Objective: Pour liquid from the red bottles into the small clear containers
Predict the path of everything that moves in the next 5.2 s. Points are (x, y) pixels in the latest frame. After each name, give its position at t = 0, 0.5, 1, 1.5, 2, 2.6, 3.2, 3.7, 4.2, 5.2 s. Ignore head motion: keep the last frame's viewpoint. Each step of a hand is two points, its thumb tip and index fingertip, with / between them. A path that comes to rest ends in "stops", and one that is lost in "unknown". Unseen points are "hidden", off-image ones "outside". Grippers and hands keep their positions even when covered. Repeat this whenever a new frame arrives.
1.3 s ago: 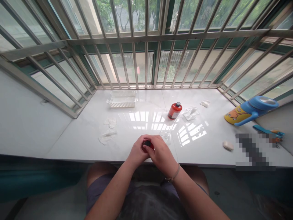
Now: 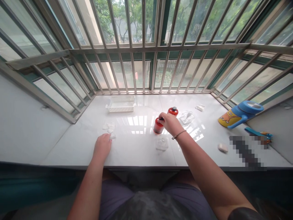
red bottle: (158, 126) (175, 127) stops
small clear square container: (161, 144) (161, 144) (161, 144) (163, 143) (160, 149) (159, 151) (162, 151) (162, 152) (161, 151) (198, 136)
white pump top with tube: (113, 137) (114, 134) (164, 143) (176, 140) (164, 146) (163, 147) (162, 149) (162, 149) (162, 147) (200, 132)
left hand: (110, 139)/(111, 135) (111, 137)/(112, 133) (158, 147)/(162, 141) (164, 151)/(163, 134) (164, 157)/(162, 142) (163, 158)/(160, 143) (161, 157)/(160, 143) (160, 157)/(159, 143) (161, 156)/(160, 144) (136, 152)/(136, 156)
right hand: (160, 120)/(159, 120) (178, 122)/(177, 123) (159, 147)/(159, 140) (172, 140)/(172, 138) (162, 150)/(162, 143) (164, 152)/(163, 145) (161, 154)/(168, 144) (164, 156)/(172, 144) (163, 153)/(168, 141) (196, 134)/(203, 129)

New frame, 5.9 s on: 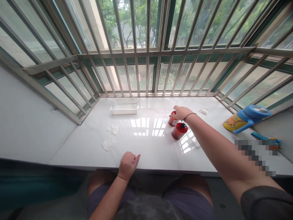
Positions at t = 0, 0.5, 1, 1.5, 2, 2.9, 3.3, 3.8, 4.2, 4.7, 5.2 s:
red bottle: (173, 119) (149, 128) (132, 148) (133, 144) (133, 144) (132, 143) stops
small clear square container: (197, 142) (197, 142) (197, 142) (197, 142) hidden hidden (197, 136) (193, 128) stops
small clear square container: (190, 121) (190, 121) (188, 120) (187, 119) (149, 132) (149, 142) (149, 142) (149, 142) (153, 160) (158, 162) (157, 161)
white pump top with tube: (200, 137) (200, 137) (200, 137) (200, 137) hidden hidden (201, 132) (196, 124) stops
white pump top with tube: (193, 118) (193, 118) (177, 122) (162, 125) (149, 128) (149, 139) (149, 139) (150, 138) (156, 156) (162, 157) (158, 156)
black bottle cap: (163, 122) (147, 132) (131, 142) (132, 139) stops
left hand: (138, 155)/(136, 162) (137, 155)/(135, 151) (136, 152)/(125, 144) (135, 151)/(126, 142) (135, 151)/(126, 143) (134, 151)/(125, 142) (133, 150)/(124, 142) (148, 164)/(147, 155) (155, 163)/(151, 150) (161, 165)/(162, 154) (161, 165)/(158, 152)
right hand: (170, 115)/(175, 109) (150, 130)/(146, 120) (176, 110)/(179, 106) (178, 116)/(180, 113) (149, 132)/(146, 127) (182, 128)/(186, 121) (194, 144)/(197, 134) (150, 142)/(150, 133) (156, 158)/(155, 154) (158, 158)/(162, 154) (170, 163)/(169, 157)

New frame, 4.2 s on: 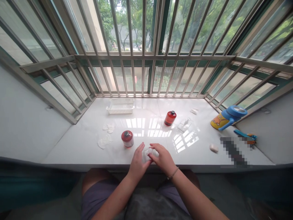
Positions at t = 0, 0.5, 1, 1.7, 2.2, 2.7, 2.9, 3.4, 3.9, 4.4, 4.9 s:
red bottle: (127, 139) (127, 139) (127, 139) (127, 139) (127, 139) (127, 139) (127, 139) (127, 139) (127, 139) (132, 140) (137, 142)
small clear square container: (147, 155) (151, 156) (151, 155) (149, 154) (151, 152) (148, 149) (148, 149) (148, 149) (148, 149) (148, 149) (151, 146)
white pump top with tube: (150, 152) (155, 152) (152, 151) (153, 150) (158, 147) (153, 154) (142, 155) (97, 139) (99, 140) stops
black bottle cap: (126, 134) (126, 134) (126, 134) (126, 134) (126, 134) (126, 134) (126, 134) (126, 134) (126, 134) (131, 135) (136, 137)
left hand: (149, 159)/(146, 146) (155, 160)/(155, 149) (154, 160)/(152, 148) (155, 160)/(148, 144) (155, 158)/(150, 141) (150, 158)/(151, 156) (140, 152)/(144, 153) (97, 141)/(97, 139) (116, 140)/(113, 133) (135, 138)/(134, 134) (142, 142)/(136, 135)
right hand: (150, 154)/(149, 150) (152, 154)/(155, 149) (162, 157)/(162, 152) (152, 152)/(158, 142) (158, 150)/(166, 140) (153, 160)/(164, 151) (143, 162)/(151, 150) (148, 167)/(150, 158) (148, 169)/(146, 164) (148, 161)/(146, 151) (158, 153)/(151, 145)

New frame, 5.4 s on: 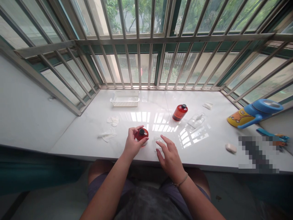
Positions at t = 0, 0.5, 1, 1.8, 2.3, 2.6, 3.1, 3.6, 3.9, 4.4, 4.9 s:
black bottle cap: (142, 131) (141, 131) (182, 134) (171, 143) (156, 151) (155, 152) (154, 148) (155, 151) (156, 153) stops
small white bottle plug: hidden hidden (142, 132) (142, 130) (153, 150) (156, 150) (160, 148) (160, 151) (159, 152) stops
left hand: (147, 138)/(138, 132) (145, 136)/(139, 127) (148, 138)/(142, 127) (139, 129)/(140, 129) (152, 148)/(156, 149) (154, 148)/(156, 149) (156, 152)/(154, 145) (158, 156)/(157, 148) (158, 158)/(159, 149) stops
right hand: (159, 150)/(156, 142) (139, 133)/(142, 133) (176, 134)/(179, 133) (171, 146)/(173, 142) (156, 155)/(155, 149) (156, 156)/(156, 152) (163, 149)/(161, 152) (160, 151)/(159, 156) stops

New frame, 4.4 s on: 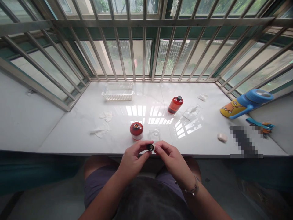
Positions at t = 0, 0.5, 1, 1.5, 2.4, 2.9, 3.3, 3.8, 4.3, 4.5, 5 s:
red bottle: (136, 131) (136, 131) (136, 131) (136, 131) (136, 131) (140, 146) (152, 182) (174, 155) (180, 145) (175, 143) (171, 140)
small clear square container: (155, 136) (155, 136) (155, 136) (155, 136) (155, 136) (155, 136) (155, 136) (155, 136) (155, 138) (154, 142) (151, 144)
black bottle cap: (150, 147) (151, 148) (147, 144) (148, 144) (187, 130) stops
small white bottle plug: (152, 147) (152, 148) (148, 144) (148, 145) (187, 130) (188, 129) (188, 129) (188, 129) (188, 129) (188, 129) hidden
left hand: (151, 151)/(152, 143) (153, 152)/(154, 144) (151, 148)/(148, 141) (151, 148)/(148, 141) (142, 136)/(130, 123) (143, 159)/(144, 136) (144, 219)/(169, 169) (155, 147)/(148, 127) (154, 145)/(151, 131) (154, 151)/(151, 131) (155, 154)/(151, 134)
right hand: (155, 146)/(153, 151) (155, 146)/(154, 151) (160, 150)/(157, 144) (157, 154)/(157, 144) (186, 131)/(188, 127) (160, 152)/(158, 137) (169, 213)/(138, 178) (163, 167)/(169, 144) (172, 149)/(181, 135) (172, 146)/(176, 132) (172, 141)/(170, 130)

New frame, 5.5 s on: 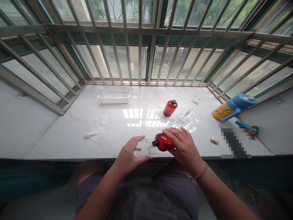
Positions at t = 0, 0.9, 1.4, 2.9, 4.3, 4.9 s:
right hand: (170, 142)/(163, 132) (171, 140)/(161, 130) (170, 139)/(161, 130) (170, 138)/(162, 130) (172, 136)/(163, 129) (172, 136)/(162, 128)

